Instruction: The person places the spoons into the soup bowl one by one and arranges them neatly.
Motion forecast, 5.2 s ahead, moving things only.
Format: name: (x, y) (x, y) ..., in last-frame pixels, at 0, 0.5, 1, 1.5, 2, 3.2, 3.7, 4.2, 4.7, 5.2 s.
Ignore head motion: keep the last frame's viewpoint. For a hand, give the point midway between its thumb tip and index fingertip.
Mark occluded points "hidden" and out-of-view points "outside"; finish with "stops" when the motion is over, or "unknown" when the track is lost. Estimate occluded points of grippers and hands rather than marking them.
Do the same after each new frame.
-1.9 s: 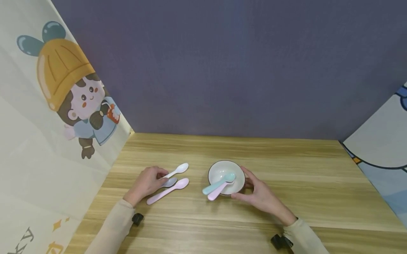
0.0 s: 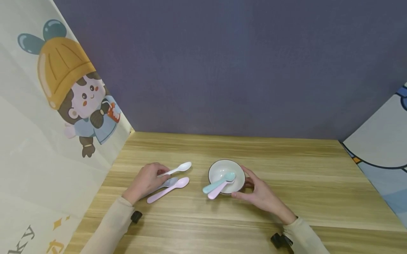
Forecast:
white plastic spoon: (174, 171) (177, 173) (180, 173) (183, 173) (187, 172) (195, 172) (199, 172) (203, 173) (207, 173) (211, 173)
left hand: (170, 176) (173, 178) (175, 178) (178, 177) (181, 178) (190, 177) (194, 177) (198, 178) (202, 178) (205, 179)

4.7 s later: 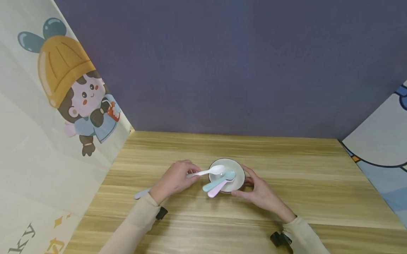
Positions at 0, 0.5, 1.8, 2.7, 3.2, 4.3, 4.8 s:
white plastic spoon: (207, 171) (211, 172) (216, 175) (219, 177) stops
left hand: (202, 177) (205, 177) (212, 177) (213, 176) (208, 175) (193, 177) (187, 179)

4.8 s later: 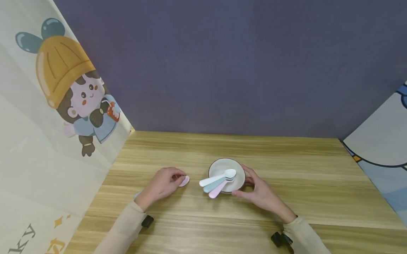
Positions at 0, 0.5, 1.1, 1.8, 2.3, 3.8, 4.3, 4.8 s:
lavender plastic spoon: (151, 189) (151, 189) (151, 189) (151, 189) (151, 189) (161, 186) (162, 183) (166, 177)
left hand: (187, 179) (179, 181) (170, 181) (161, 186) (154, 190) (155, 192) (154, 189) (158, 187)

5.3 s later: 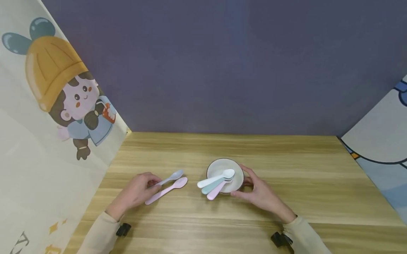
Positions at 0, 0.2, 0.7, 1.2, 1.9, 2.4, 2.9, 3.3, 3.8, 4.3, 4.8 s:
lavender plastic spoon: (165, 181) (167, 181) (170, 180) (175, 178) (182, 176) (187, 174) (192, 173) (196, 172) (200, 171) (206, 170) (209, 171)
left hand: (161, 187) (163, 186) (166, 184) (170, 183) (177, 181) (182, 179) (188, 178) (192, 177) (196, 176) (202, 176) (206, 175)

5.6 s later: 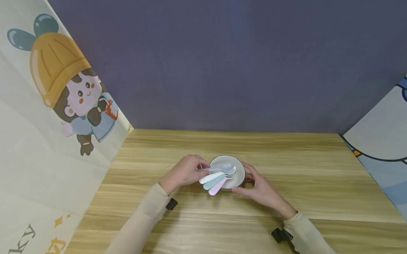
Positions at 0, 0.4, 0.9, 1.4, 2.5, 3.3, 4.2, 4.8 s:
left hand: (212, 171) (214, 171) (215, 171) (210, 169) (188, 173) (175, 179) (174, 187) (170, 191)

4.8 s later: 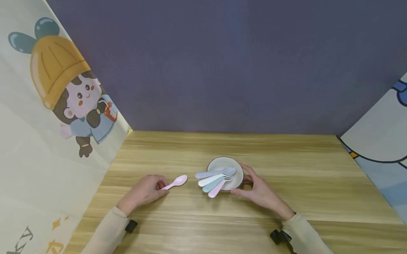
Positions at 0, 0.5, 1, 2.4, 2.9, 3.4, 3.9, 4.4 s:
pink plastic spoon: (167, 187) (167, 187) (168, 185) (171, 181) (174, 179) (178, 177) (182, 174) (185, 173)
left hand: (168, 192) (168, 191) (170, 189) (172, 185) (174, 183) (179, 181) (183, 179) (185, 177)

